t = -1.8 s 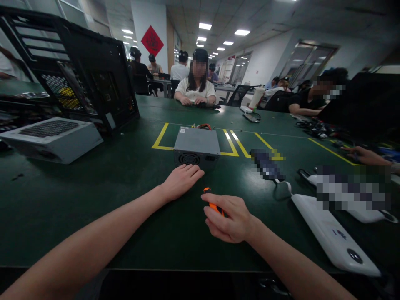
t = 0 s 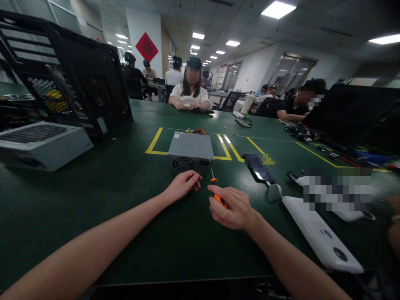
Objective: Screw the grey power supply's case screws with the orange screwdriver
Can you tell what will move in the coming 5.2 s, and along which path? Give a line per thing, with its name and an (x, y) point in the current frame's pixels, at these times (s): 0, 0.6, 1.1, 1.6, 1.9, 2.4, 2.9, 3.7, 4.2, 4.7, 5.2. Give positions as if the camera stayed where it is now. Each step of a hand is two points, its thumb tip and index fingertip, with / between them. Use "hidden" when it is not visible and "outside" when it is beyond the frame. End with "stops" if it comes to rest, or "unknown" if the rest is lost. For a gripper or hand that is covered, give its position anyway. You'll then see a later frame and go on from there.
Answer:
orange and black screwdriver: (215, 187) (217, 185) (220, 186) (225, 178) (226, 176) (225, 176) (223, 174) (224, 178) stops
left hand: (200, 176)/(202, 180) (200, 177)/(202, 181) (200, 177)/(202, 181) (196, 177)/(201, 177) (189, 172)/(196, 167) (192, 174)/(198, 169) (195, 177)/(204, 169) (200, 177)/(212, 166) stops
right hand: (214, 205)/(210, 203) (214, 203)/(210, 195) (218, 197)/(217, 191) (222, 189)/(219, 184) (226, 184)/(227, 177) (223, 188)/(220, 182) (225, 183)/(225, 178) (225, 183)/(224, 179) (224, 185)/(221, 178) (226, 183)/(228, 173) (227, 183)/(228, 172)

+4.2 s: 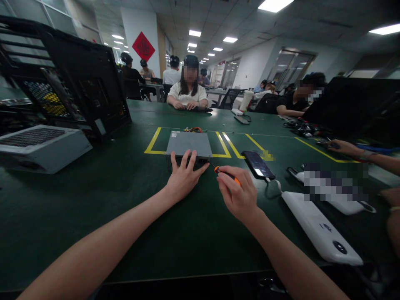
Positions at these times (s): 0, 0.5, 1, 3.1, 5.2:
orange and black screwdriver: (221, 172) (223, 173) (223, 174) (186, 210) (126, 207)
grey power supply with plain top and coloured cables: (189, 150) (189, 150) (189, 150) (129, 194) (63, 213)
left hand: (199, 174)/(210, 164) (198, 174)/(209, 163) (199, 174)/(210, 163) (142, 251)/(121, 230) unknown
right hand: (221, 182)/(218, 175) (223, 180)/(225, 170) (224, 180)/(225, 169) (167, 181)/(170, 167) (91, 212)/(112, 171)

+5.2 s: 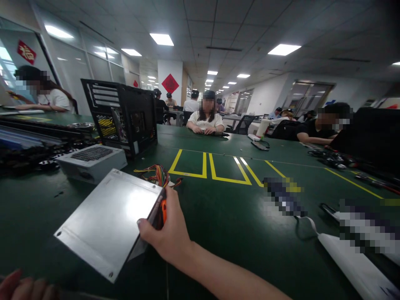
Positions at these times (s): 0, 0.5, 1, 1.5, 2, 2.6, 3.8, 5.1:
orange and black screwdriver: (165, 223) (175, 222) (218, 251) (246, 212) (230, 186) (229, 196) (239, 214) (235, 214)
grey power supply with plain top and coloured cables: (114, 222) (125, 217) (162, 245) (214, 201) (207, 174) (204, 173) (208, 176) (207, 175)
right hand: (140, 224)/(156, 189) (156, 210)/(165, 191) (197, 225)/(196, 205) (232, 186)/(234, 184) (225, 164)/(226, 164) (223, 169)/(222, 172) (229, 182)/(225, 184) (225, 184)/(225, 184)

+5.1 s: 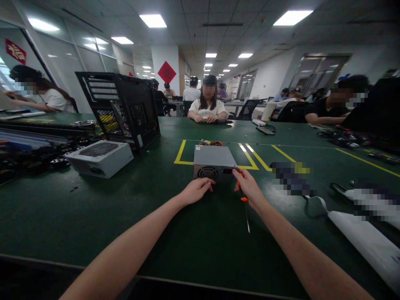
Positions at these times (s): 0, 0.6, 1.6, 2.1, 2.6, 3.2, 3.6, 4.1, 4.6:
orange and black screwdriver: (244, 198) (245, 193) (251, 195) (251, 195) (251, 195) (251, 190) (258, 194) (253, 198) (247, 202)
left hand: (211, 183)/(216, 184) (199, 183)/(205, 182) (201, 191)/(202, 191) (201, 190)/(202, 190) (201, 189)/(201, 190) (217, 196)/(221, 192) (222, 207)/(224, 205) (227, 212)/(226, 210) (229, 215)/(227, 214)
right hand: (232, 169)/(232, 171) (247, 163)/(246, 166) (262, 174)/(253, 178) (260, 173)/(251, 179) (258, 173)/(249, 180) (253, 170)/(244, 180) (275, 174)/(259, 188) (262, 181)/(250, 197) (250, 188)/(238, 203)

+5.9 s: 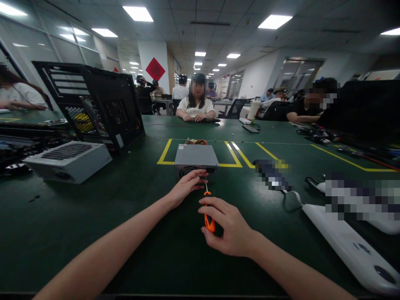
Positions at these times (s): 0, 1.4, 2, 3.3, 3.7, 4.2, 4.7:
orange and black screwdriver: (208, 205) (218, 196) (214, 196) (227, 198) (227, 203) (223, 206) (207, 213)
left hand: (202, 177)/(207, 171) (199, 177)/(204, 171) (198, 177)/(204, 170) (200, 188)/(201, 186) (196, 178)/(198, 180) (196, 178)/(198, 181) (197, 175)/(197, 180)
right hand: (204, 230)/(198, 213) (217, 204)/(211, 201) (213, 209)/(207, 202) (230, 200)/(224, 197) (232, 212)/(225, 206) (228, 218)/(219, 213) (205, 231)/(202, 226)

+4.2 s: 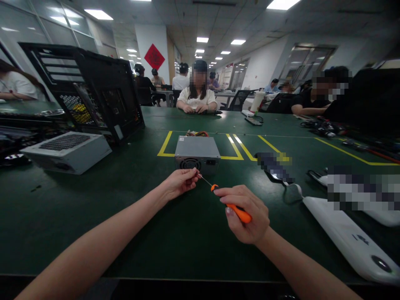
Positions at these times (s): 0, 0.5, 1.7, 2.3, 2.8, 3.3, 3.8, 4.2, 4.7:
orange and black screwdriver: (224, 197) (208, 203) (215, 188) (218, 178) (222, 168) (221, 167) (218, 172) (219, 175) (220, 178)
left hand: (197, 170)/(199, 173) (197, 166)/(197, 172) (195, 163)/(203, 164) (198, 173)/(205, 170) stops
right hand: (228, 209)/(220, 203) (205, 221)/(202, 216) (213, 198)/(210, 191) (220, 188)/(218, 178) (220, 175)/(221, 163) (224, 174)/(224, 163) (218, 182)/(213, 177) (218, 188)/(212, 182) (222, 186)/(217, 179)

